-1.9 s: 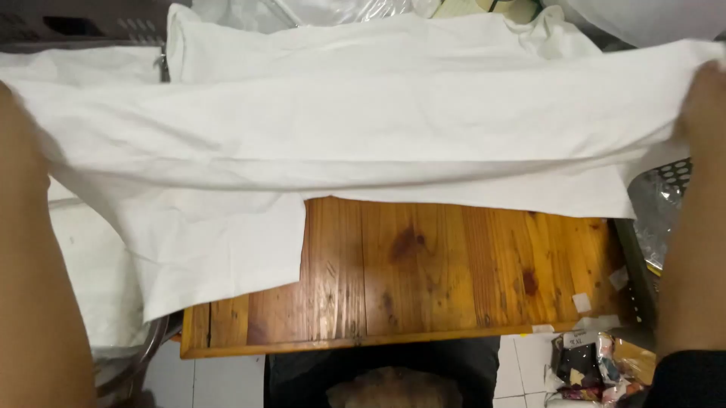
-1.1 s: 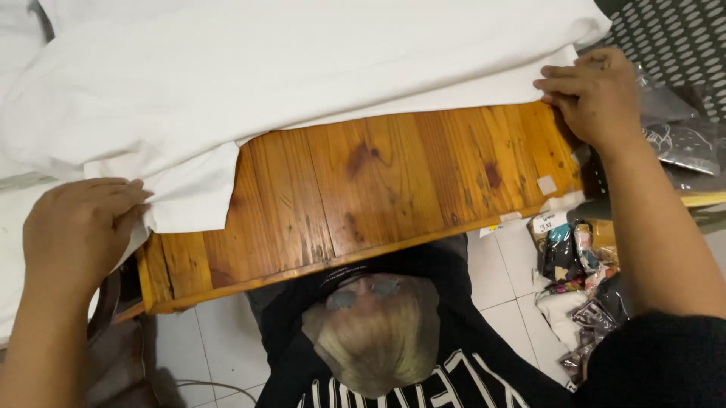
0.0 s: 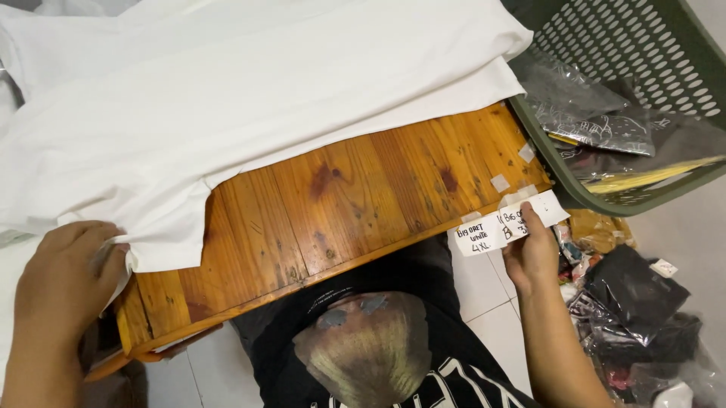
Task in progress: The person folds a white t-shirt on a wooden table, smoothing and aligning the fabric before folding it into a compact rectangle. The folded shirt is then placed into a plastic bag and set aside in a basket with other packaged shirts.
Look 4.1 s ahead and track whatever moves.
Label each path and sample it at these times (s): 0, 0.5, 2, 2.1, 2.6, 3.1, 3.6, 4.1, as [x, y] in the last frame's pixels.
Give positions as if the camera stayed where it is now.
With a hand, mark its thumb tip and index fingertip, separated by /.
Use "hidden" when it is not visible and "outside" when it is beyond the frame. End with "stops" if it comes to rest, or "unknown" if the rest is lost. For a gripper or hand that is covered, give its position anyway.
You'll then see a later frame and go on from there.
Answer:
handwritten white paper labels: [507, 224] [504, 223] [484, 221] [485, 223] [476, 225] [474, 224] [469, 226] [477, 227]
right hand: [523, 205]/[522, 201] [521, 200]/[526, 205] [493, 202]/[485, 200] [488, 208]/[488, 200] [488, 197]/[483, 192] [485, 203]/[485, 199] [502, 212]/[508, 212] [468, 228]/[471, 218]

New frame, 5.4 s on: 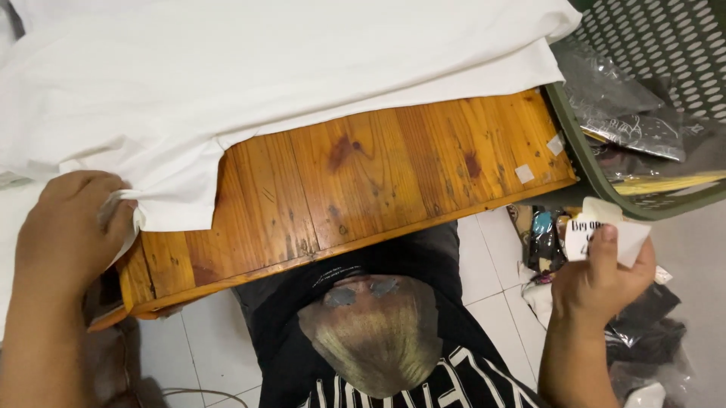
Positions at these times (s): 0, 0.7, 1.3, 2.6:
white t-shirt: [289, 74] [287, 71] [284, 71] [261, 87]
left hand: [123, 208]/[124, 189] [122, 207]/[122, 188] [121, 207]/[122, 192] [3, 300]/[21, 278]
right hand: [609, 226]/[607, 253] [510, 206]/[525, 200] [545, 191]/[546, 192] [503, 45]/[494, 35]

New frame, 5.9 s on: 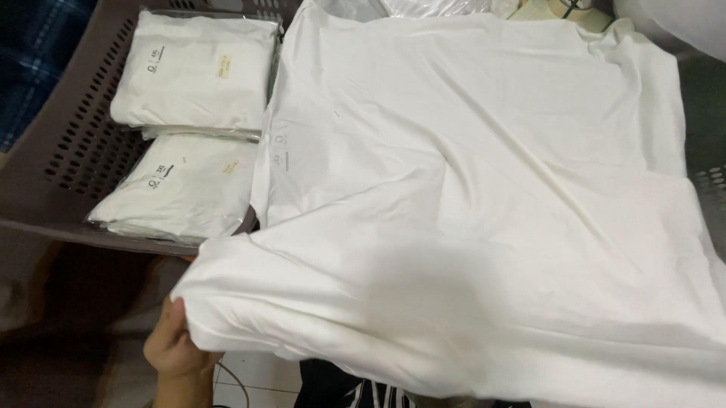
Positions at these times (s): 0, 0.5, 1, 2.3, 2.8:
white t-shirt: [465, 272] [505, 141] [468, 160] stops
left hand: [176, 304]/[201, 279] [224, 28]/[239, 16] [278, 178]/[266, 161] [299, 85]/[294, 82] [385, 88]/[393, 61]

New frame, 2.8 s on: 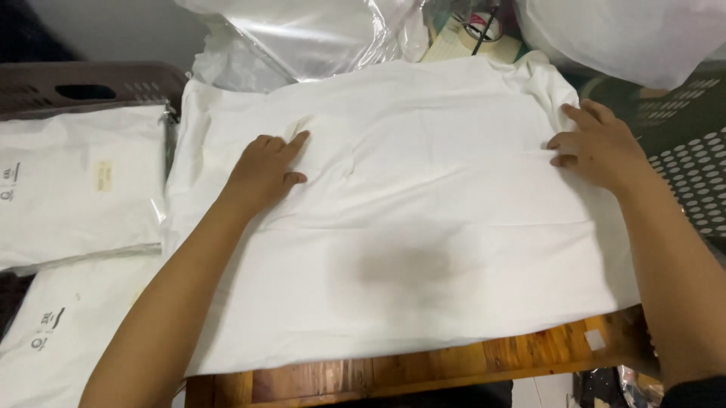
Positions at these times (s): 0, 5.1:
white t-shirt: [414, 238] [388, 281]
left hand: [303, 177]/[305, 145] outside/[35, 398]

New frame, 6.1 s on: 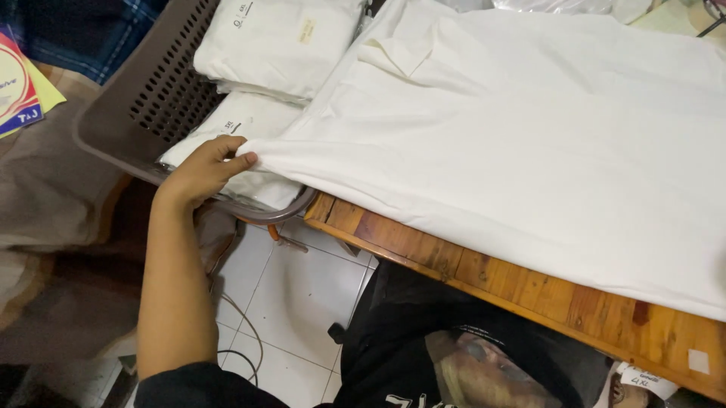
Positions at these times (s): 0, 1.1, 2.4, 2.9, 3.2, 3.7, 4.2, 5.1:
white t-shirt: [533, 181] [425, 123] [499, 157] [495, 159] [499, 160] [490, 163] [499, 167] [486, 162]
left hand: [261, 154]/[259, 158] [248, 150]/[242, 152] [256, 115]/[262, 119] [238, 134]/[236, 141] [240, 137]/[248, 136] [242, 141]/[236, 152] [241, 146]/[230, 138] [236, 153]/[227, 138]
right hand: [649, 193]/[660, 154] [405, 10]/[402, 10] [478, 251]/[490, 232] [492, 251]/[494, 240] [499, 273]/[488, 258] [494, 254]/[464, 241] [417, 272]/[405, 226] [327, 215]/[323, 203]

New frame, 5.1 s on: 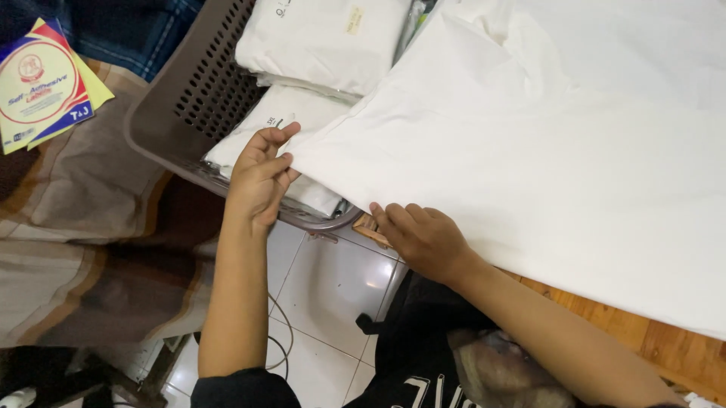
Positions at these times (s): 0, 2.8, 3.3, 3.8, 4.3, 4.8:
white t-shirt: [561, 170] [629, 193] [645, 196] [657, 211] [627, 201] [647, 203]
right hand: [384, 226]/[380, 213] outside outside outside outside outside

